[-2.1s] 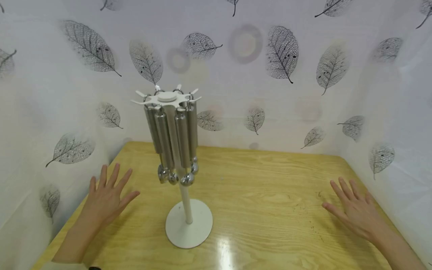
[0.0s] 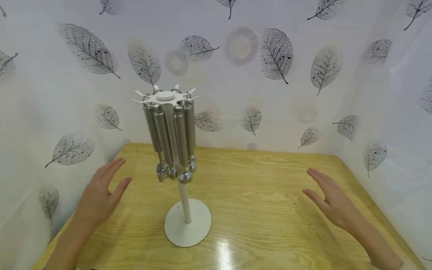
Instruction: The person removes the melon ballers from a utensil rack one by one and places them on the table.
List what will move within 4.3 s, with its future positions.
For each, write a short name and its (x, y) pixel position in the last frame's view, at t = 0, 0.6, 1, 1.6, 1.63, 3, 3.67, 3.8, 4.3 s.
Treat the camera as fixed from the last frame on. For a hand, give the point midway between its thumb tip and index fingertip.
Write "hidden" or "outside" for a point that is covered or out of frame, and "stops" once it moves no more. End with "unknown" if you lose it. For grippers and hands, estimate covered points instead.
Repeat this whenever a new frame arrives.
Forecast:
left hand: (128, 169) (114, 154) (115, 140) (117, 110) (118, 109) (138, 102) stops
right hand: (306, 180) (292, 179) (276, 183) (251, 180) (250, 180) (210, 154) (188, 155) (184, 154) (174, 153)

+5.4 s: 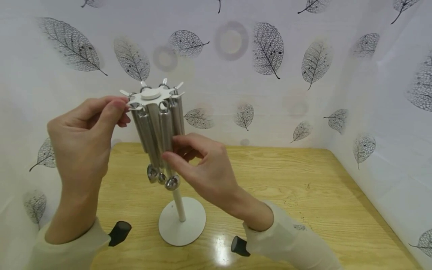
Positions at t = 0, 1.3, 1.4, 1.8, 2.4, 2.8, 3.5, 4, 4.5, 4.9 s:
steel melon baller: (167, 146) (241, 144) (241, 147) (240, 162) (236, 186) (230, 195) (223, 204) (221, 207) stops
right hand: (165, 152) (237, 144) (238, 146) (241, 155) (233, 179) (227, 187) (221, 195) (219, 200) stops

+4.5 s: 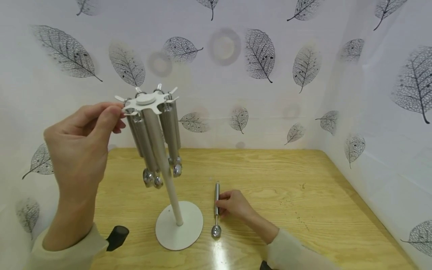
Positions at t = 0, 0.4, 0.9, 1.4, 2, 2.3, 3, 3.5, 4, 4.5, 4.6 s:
steel melon baller: (148, 150) (148, 150) (148, 150) (148, 150) (148, 150) (148, 150) (153, 148) (153, 151) (150, 151) (183, 148) (193, 145)
right hand: (214, 205) (214, 205) (215, 205) (217, 194) (198, 170) (176, 166) (155, 158) (150, 159) (148, 161) (178, 153) (187, 151)

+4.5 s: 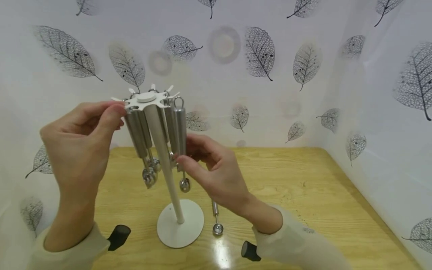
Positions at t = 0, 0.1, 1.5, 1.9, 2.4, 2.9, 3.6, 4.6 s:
steel melon baller: (182, 146) (191, 144) (233, 157) (236, 172) (234, 190) (231, 202) (228, 206) (226, 208)
right hand: (177, 152) (186, 149) (229, 155) (229, 171) (227, 189) (225, 200) stops

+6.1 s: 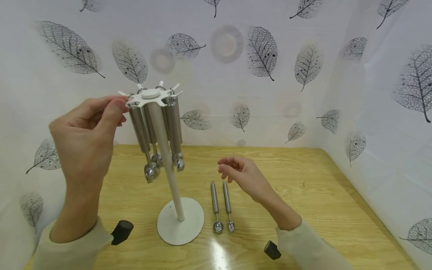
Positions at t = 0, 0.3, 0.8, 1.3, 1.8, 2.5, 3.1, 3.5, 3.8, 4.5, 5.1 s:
steel melon baller: (175, 133) (175, 133) (175, 133) (175, 133) (175, 133) (173, 132) (183, 131) (208, 122) (232, 119) (256, 137) (259, 161)
right hand: (219, 167) (214, 157) (203, 145) (196, 139) (185, 136) (174, 138) (178, 132) (203, 125) (227, 121) (253, 134) (257, 157)

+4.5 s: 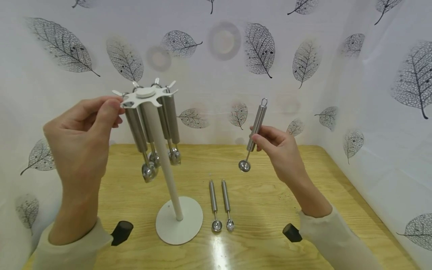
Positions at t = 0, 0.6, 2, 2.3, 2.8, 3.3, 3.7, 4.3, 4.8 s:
steel melon baller: (254, 136) (257, 160) (241, 198) (240, 201) (238, 203) stops
right hand: (251, 133) (256, 155) (240, 191) (239, 194) (237, 198) (234, 199) (234, 198) (237, 194) (231, 179)

